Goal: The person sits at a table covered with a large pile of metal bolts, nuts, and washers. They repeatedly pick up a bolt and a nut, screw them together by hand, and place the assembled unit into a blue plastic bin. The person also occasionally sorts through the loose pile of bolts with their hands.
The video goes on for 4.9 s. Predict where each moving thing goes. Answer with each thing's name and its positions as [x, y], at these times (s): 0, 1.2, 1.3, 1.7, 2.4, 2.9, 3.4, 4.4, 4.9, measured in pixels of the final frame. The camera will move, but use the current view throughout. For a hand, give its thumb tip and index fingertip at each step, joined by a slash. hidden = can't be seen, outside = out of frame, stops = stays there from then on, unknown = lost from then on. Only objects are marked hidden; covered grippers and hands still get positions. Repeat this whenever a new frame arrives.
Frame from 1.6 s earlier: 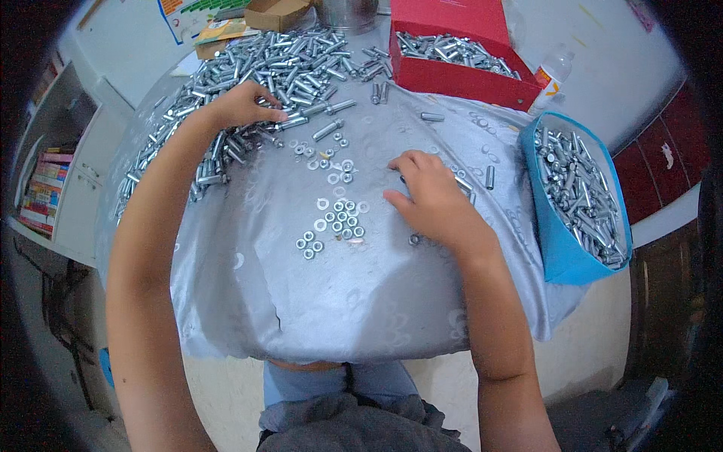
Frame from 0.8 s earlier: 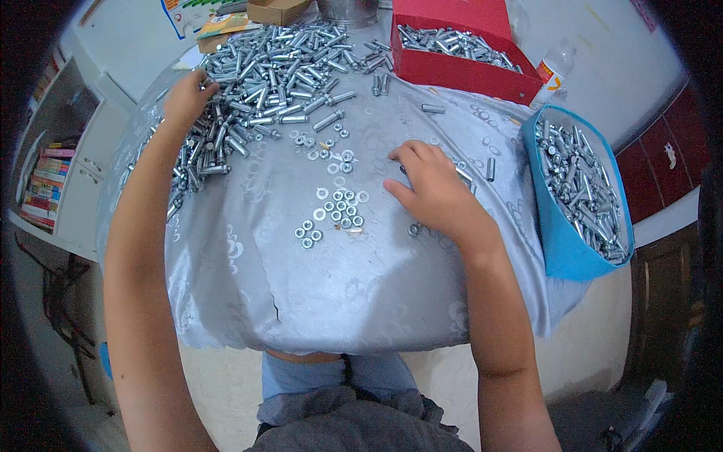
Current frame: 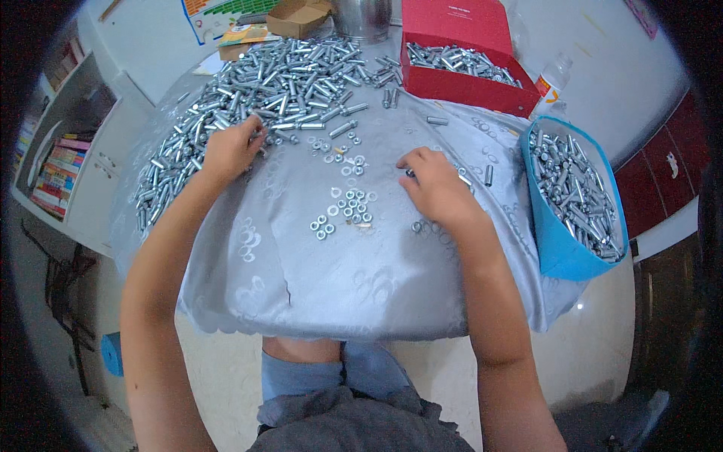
left hand: [266, 137]/[258, 132] [291, 225]/[278, 220] [286, 237]/[276, 229] [290, 249]/[283, 245] [300, 252]/[297, 246] [297, 253]/[299, 250] [300, 259]/[299, 253] [296, 252]/[294, 246] [291, 256]/[288, 246]
right hand: [407, 182]/[406, 165] [412, 197]/[418, 187] [405, 199]/[414, 187] [364, 158]/[381, 123] [234, 88]/[252, 69] [266, 97]/[270, 70] [330, 88]/[339, 56] [303, 84]/[301, 55] [261, 95]/[253, 74]

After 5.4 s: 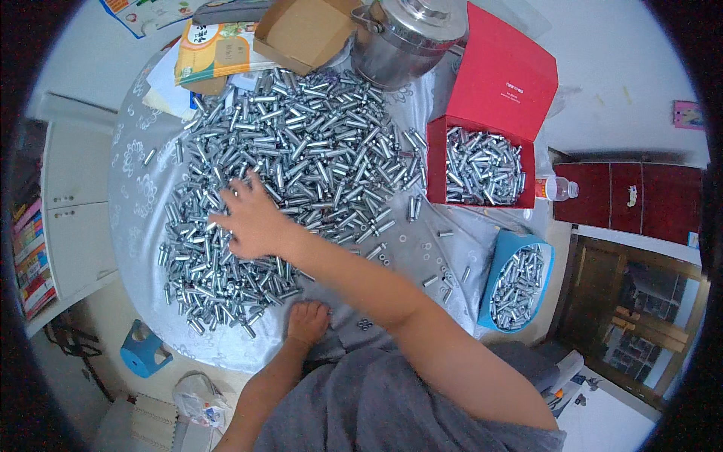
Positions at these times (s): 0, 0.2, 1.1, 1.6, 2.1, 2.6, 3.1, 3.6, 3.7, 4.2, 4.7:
small handful of silver bolts: hidden hidden hidden hidden hidden hidden hidden hidden [302, 123] [370, 160] [366, 177]
right hand: [232, 244]/[216, 218] [219, 252]/[204, 218] [376, 140]/[388, 109] [300, 161]/[294, 146] [303, 172]/[304, 163] [293, 142]/[304, 134] [297, 145]/[301, 137] [295, 149]/[296, 144] [296, 149]/[297, 144] [368, 164]/[360, 165] [354, 158]/[360, 185]

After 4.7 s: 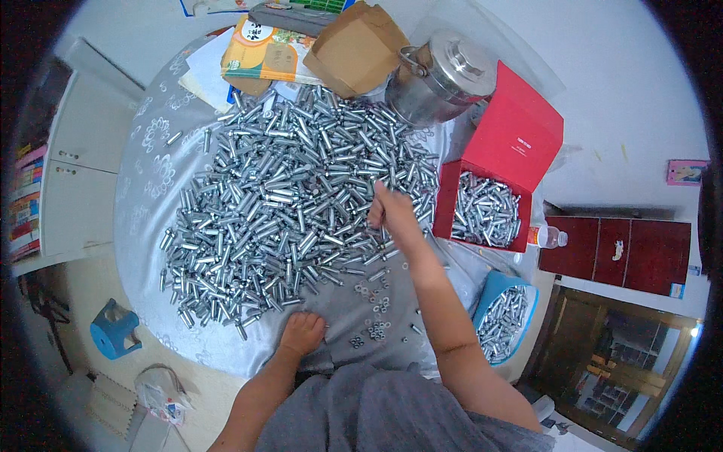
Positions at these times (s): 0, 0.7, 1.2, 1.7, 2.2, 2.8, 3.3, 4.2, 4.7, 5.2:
small handful of silver bolts: [384, 203] [337, 163] [388, 153] [392, 139] [339, 177] hidden hidden hidden [326, 177] [288, 177]
right hand: [376, 184]/[377, 209] [330, 167]/[347, 168] [378, 155]/[385, 153] [387, 145]/[395, 137] [335, 173]/[342, 175] [249, 196]/[256, 161] [271, 193]/[279, 168] [281, 178]/[287, 170] [325, 177]/[331, 178] [287, 178]/[294, 174]

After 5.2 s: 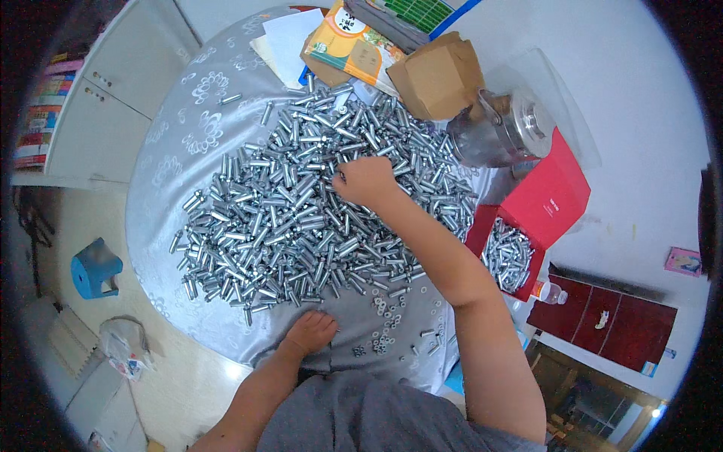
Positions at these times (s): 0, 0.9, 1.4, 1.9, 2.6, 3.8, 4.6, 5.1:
small handful of silver bolts: [341, 176] [334, 162] [332, 161] [332, 164] [417, 176] [332, 171] [326, 174] [338, 180]
right hand: [340, 177]/[346, 175] [340, 167]/[337, 161] [341, 172]/[338, 160] [339, 184]/[345, 171] [415, 173]/[409, 181] [325, 182]/[336, 171] [333, 186]/[328, 176] [343, 193]/[342, 180]

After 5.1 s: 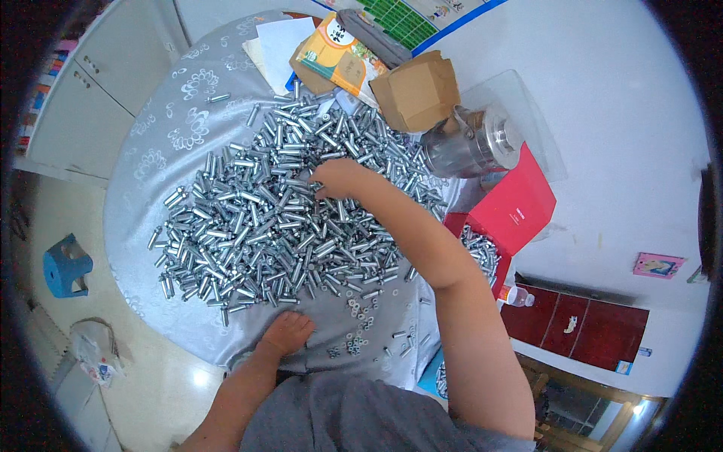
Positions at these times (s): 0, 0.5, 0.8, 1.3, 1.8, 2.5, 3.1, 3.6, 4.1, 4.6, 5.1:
small handful of silver bolts: [315, 184] [384, 187] [347, 198] [321, 212] [319, 208] [314, 206] [338, 196] [387, 233] [382, 266] [379, 274] [372, 211]
right hand: [320, 197]/[319, 185] [379, 185]/[372, 185] [338, 182]/[337, 196] [317, 212]/[321, 209] [327, 212]/[321, 206] [320, 215]/[323, 209] [326, 203]/[332, 201] [405, 210]/[403, 225] [387, 237]/[390, 263] [388, 261]/[383, 281] [359, 210]/[369, 207]

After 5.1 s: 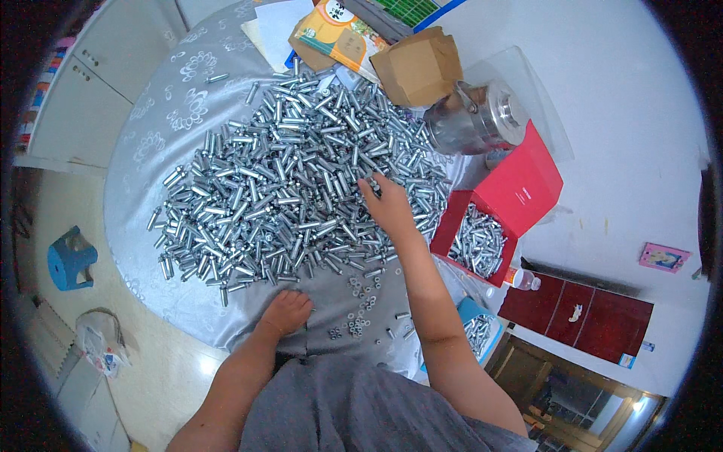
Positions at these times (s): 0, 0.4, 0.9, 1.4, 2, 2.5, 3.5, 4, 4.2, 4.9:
small handful of silver bolts: [374, 186] [366, 187] [386, 196] [322, 193] [308, 186] [324, 211] [325, 218] [316, 218] [329, 219] [370, 225]
right hand: [360, 185]/[371, 183] [355, 192]/[370, 194] [378, 185]/[378, 190] [322, 199]/[329, 195] [321, 193]/[320, 194] [334, 216]/[329, 210] [324, 223]/[330, 218] [312, 226]/[321, 216] [316, 231]/[325, 217] [361, 220]/[355, 219]

